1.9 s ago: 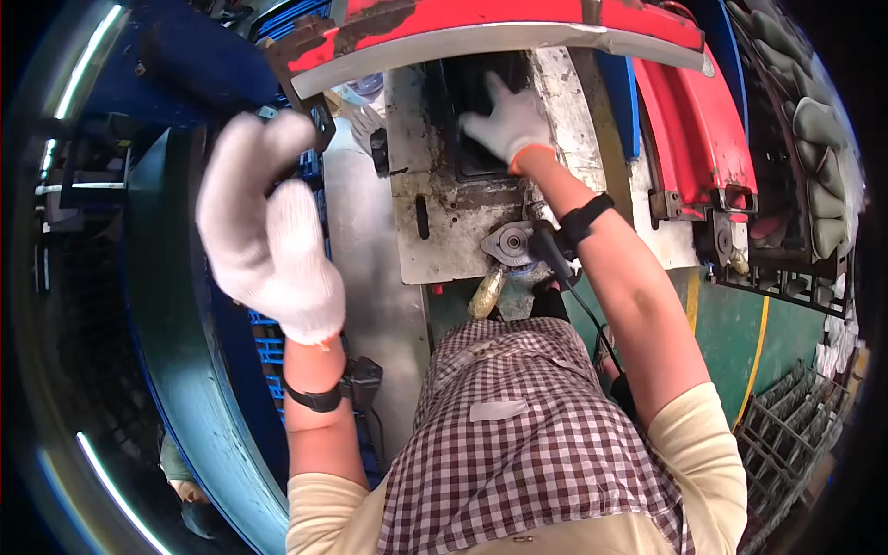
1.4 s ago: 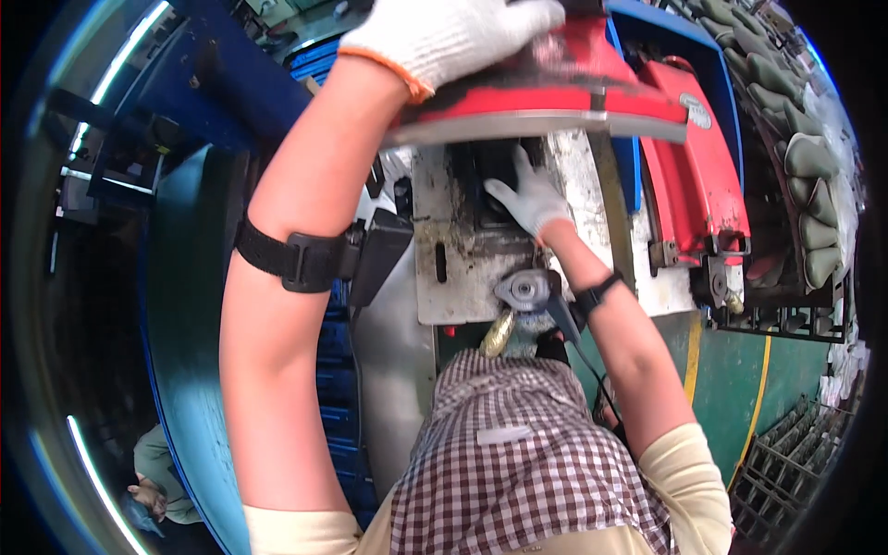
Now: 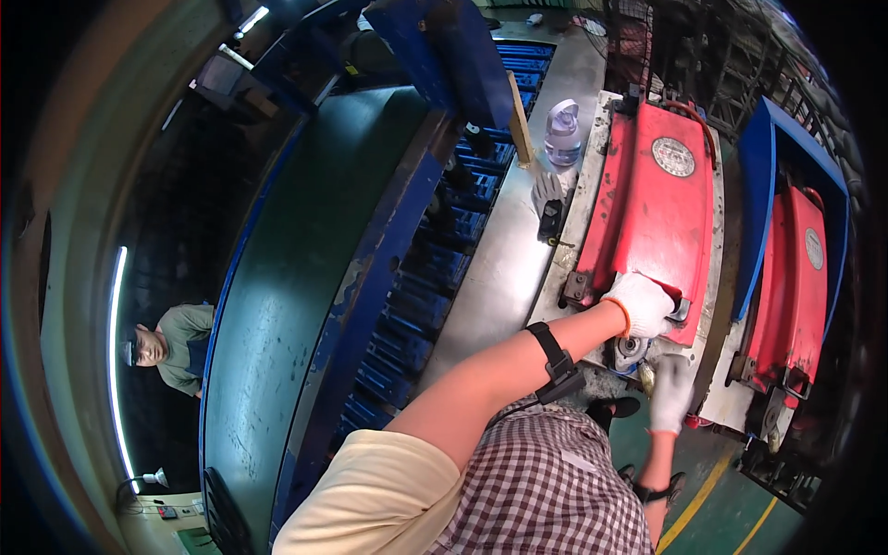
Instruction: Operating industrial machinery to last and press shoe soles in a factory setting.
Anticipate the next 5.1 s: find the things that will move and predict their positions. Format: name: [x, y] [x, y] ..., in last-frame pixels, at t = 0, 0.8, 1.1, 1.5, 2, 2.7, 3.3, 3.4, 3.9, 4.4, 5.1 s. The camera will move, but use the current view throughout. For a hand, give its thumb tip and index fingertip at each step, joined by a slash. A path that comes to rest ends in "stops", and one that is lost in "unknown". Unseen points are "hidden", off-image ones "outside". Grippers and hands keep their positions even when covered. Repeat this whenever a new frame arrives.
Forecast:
red press lid: [791, 284] [791, 284] [791, 284] [791, 284] [791, 284] [791, 284] [791, 284] [791, 284] [789, 285] [814, 283] [843, 228]
brass-handled locking lever: [774, 433] [774, 433] [774, 433] [774, 433] [774, 433] [774, 433] [774, 433] [774, 433] [747, 440] stops
left hand: [660, 326]/[651, 315] [662, 325]/[651, 315] [662, 326]/[651, 316] [662, 325]/[652, 314] [659, 327]/[651, 317] [661, 324]/[651, 314] [666, 302]/[659, 295] [685, 305]/[686, 289] [768, 402]/[789, 392] unknown
right hand: [669, 363]/[667, 365] [671, 359]/[667, 360] [671, 360]/[667, 361] [670, 358]/[666, 359] [668, 360]/[663, 361] [667, 357]/[662, 358] [718, 390]/[723, 382] [757, 416]/[764, 411] [745, 437]/[750, 436] [759, 357]/[769, 349] [746, 388]/[730, 366]

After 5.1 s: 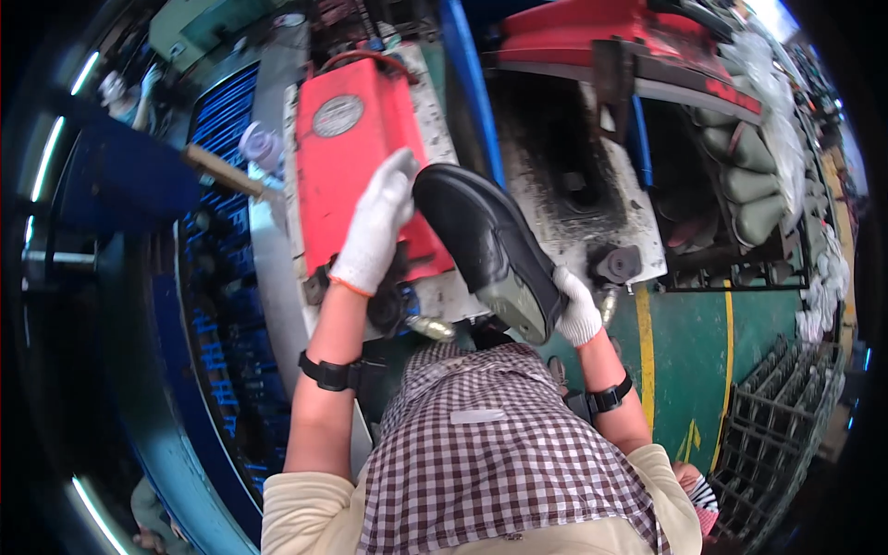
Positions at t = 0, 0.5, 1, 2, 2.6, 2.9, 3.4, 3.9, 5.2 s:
red press lid: [624, 42] [624, 42] [624, 42] [624, 42] [624, 42] [624, 42] [624, 42] [652, 52] [576, 130]
black shoe on a last: [488, 250] [384, 327] [297, 350] hidden hidden hidden hidden hidden hidden
black shoe on a last: hidden hidden hidden hidden [270, 425] [281, 407] [420, 261] [590, 134] hidden
left hand: [400, 174]/[404, 153] [309, 308]/[289, 282] [279, 364]/[299, 334] [251, 392]/[256, 406] [266, 439]/[269, 433] [282, 431]/[291, 404] [420, 346]/[401, 293] [715, 43]/outside [616, 233]/[637, 215]
right hand: [554, 267]/[529, 254] [458, 304]/[428, 308] [318, 358]/[316, 323] [430, 320]/[410, 306] [425, 318]/[405, 304] [410, 320]/[393, 306] [473, 333]/[461, 253] [582, 174]/[600, 141] [612, 310]/[588, 307]

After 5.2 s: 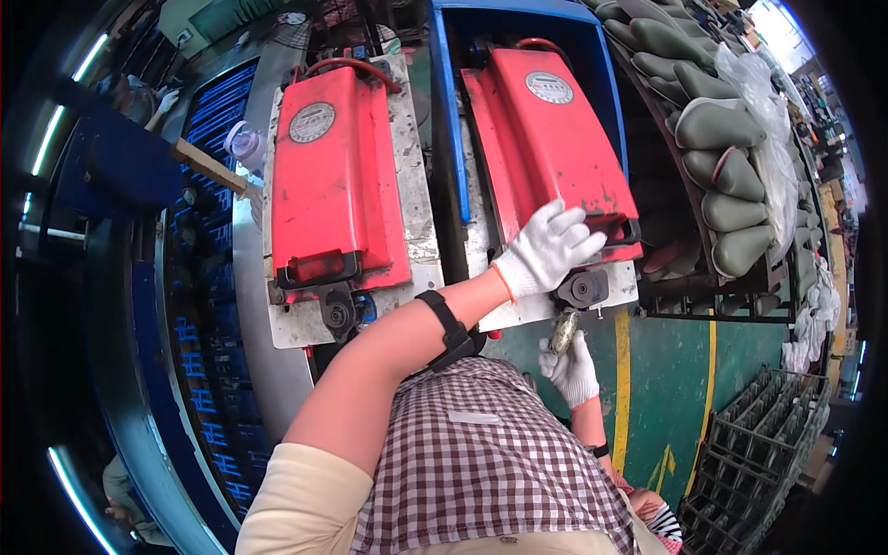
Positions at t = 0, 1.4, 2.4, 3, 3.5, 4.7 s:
red press lid: [330, 180] [261, 210] [275, 210] [289, 194] [296, 193] [306, 187]
brass-handled locking lever: hidden [341, 341] [354, 339] [363, 330] [368, 328] [377, 321]
brass-handled locking lever: [563, 332] [615, 301] stops
left hand: [579, 255]/[602, 237] [368, 279]/[349, 276] [387, 275]/[372, 267] [381, 277]/[362, 269] stops
right hand: [576, 332]/[552, 328] [370, 332]/[382, 317] [380, 324]/[386, 311] [373, 328]/[383, 310] stops

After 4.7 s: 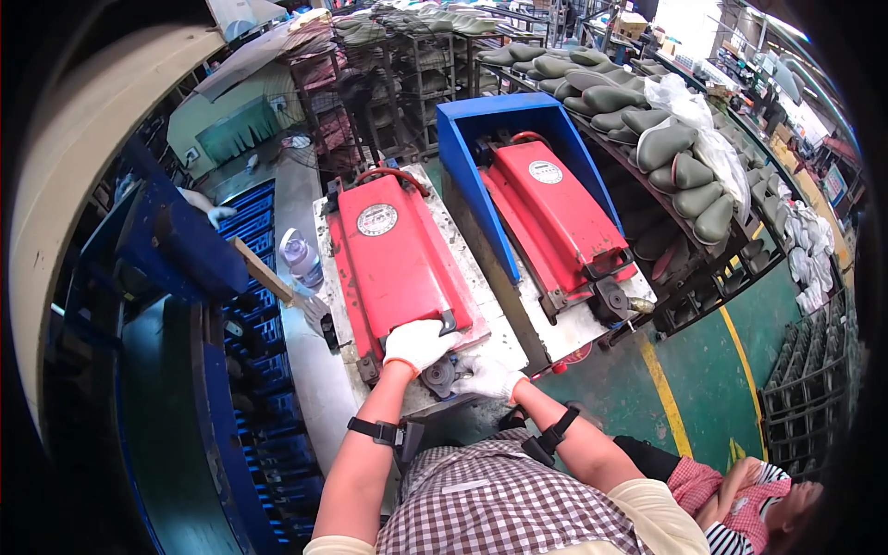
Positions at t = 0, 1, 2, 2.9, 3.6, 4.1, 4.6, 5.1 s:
red press lid: [397, 264] [390, 271] [336, 232] stops
brass-handled locking lever: [469, 372] [429, 417] stops
black shoe on a last: hidden hidden [401, 303] [425, 397] [325, 417] [251, 432] hidden hidden
black shoe on a last: hidden hidden hidden hidden hidden [332, 498] [336, 509] [308, 462]
left hand: [459, 338]/[439, 339] [455, 336]/[436, 338] [357, 356]/[342, 330] [375, 381]/[352, 358] [313, 438]/[327, 408] [257, 440]/[239, 448] [351, 518]/[323, 535] [303, 501]/[308, 485]
right hand: [455, 389]/[457, 377] [425, 422]/[438, 434] [432, 307]/[417, 289] [500, 389]/[460, 384] [386, 404]/[368, 377] [427, 382]/[419, 371] [427, 378]/[417, 371] [392, 416]/[375, 398]

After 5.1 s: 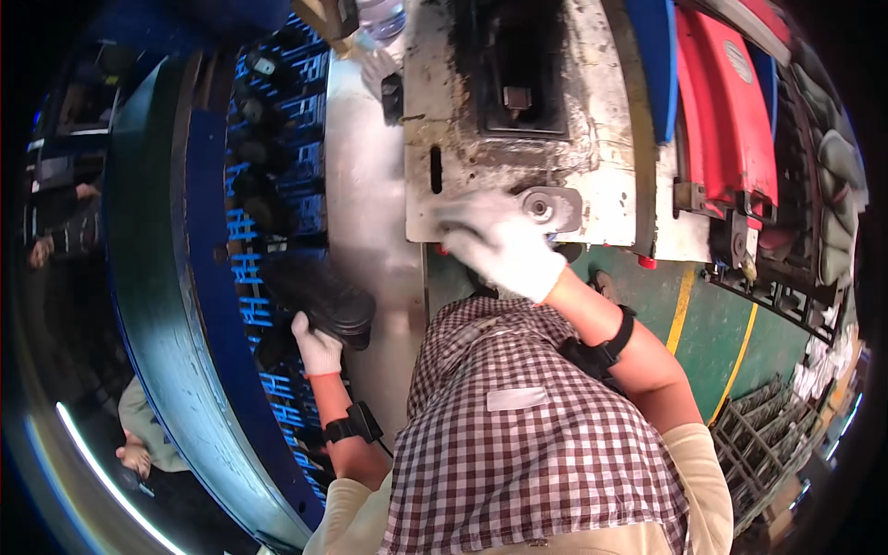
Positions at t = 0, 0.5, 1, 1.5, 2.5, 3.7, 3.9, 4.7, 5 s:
red press lid: hidden hidden outside [565, 23] [532, 49] [531, 21] stops
red press lid: [724, 111] [724, 111] [724, 111] [724, 111] [724, 111] [723, 103] [712, 97] [807, 129] hidden
black shoe on a last: [319, 296] [524, 53] [518, 43] hidden hidden hidden hidden hidden hidden
left hand: [301, 311]/[312, 287] [371, 54]/outside unknown
right hand: [458, 242]/[443, 209] [501, 83]/[532, 40] [489, 74]/[524, 39] [585, 241]/[579, 242] [688, 239]/[684, 230] [744, 241]/[735, 245] [744, 241]/[735, 245] [704, 150]/[735, 132] [747, 143]/[731, 138]

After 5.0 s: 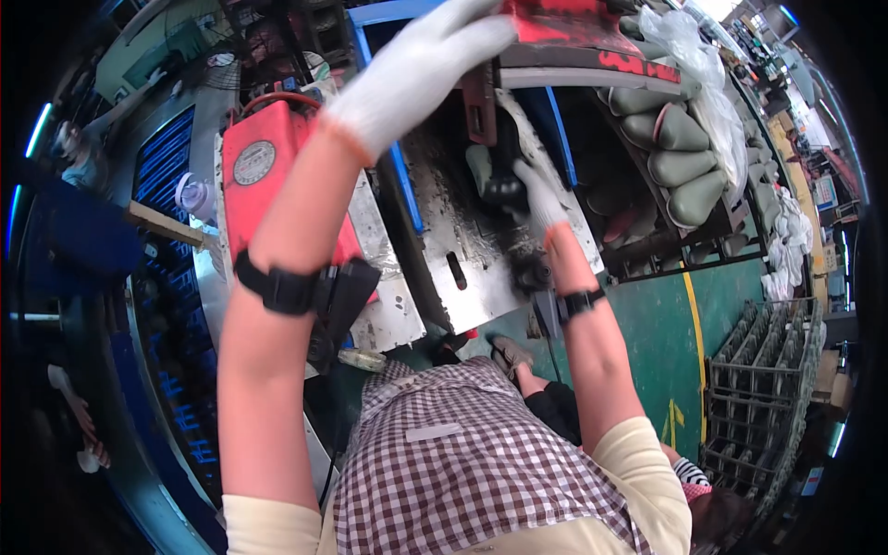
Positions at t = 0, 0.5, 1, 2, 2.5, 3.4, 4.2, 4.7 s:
red press lid: [576, 35] [504, 34] [504, 34] hidden hidden hidden [571, 44] [563, 91]
black shoe on a last: [497, 164] [372, 327] [292, 363] [194, 397] [204, 407] hidden hidden hidden
black shoe on a last: hidden hidden hidden hidden [239, 469] [270, 318] [479, 155] [504, 188]
left hand: [508, 35]/[511, 8] [305, 330]/[274, 279] [199, 388]/[210, 344] [198, 405]/[192, 418] [218, 470]/[229, 463] [278, 384]/[279, 344] outside [583, 88]/[587, 28]
right hand: [514, 164]/[507, 167] [441, 331]/[405, 322] [324, 377]/[307, 353] [352, 352]/[332, 332] [355, 346]/[334, 328] [313, 395]/[303, 313] [483, 197]/[487, 151] [499, 213]/[523, 166]

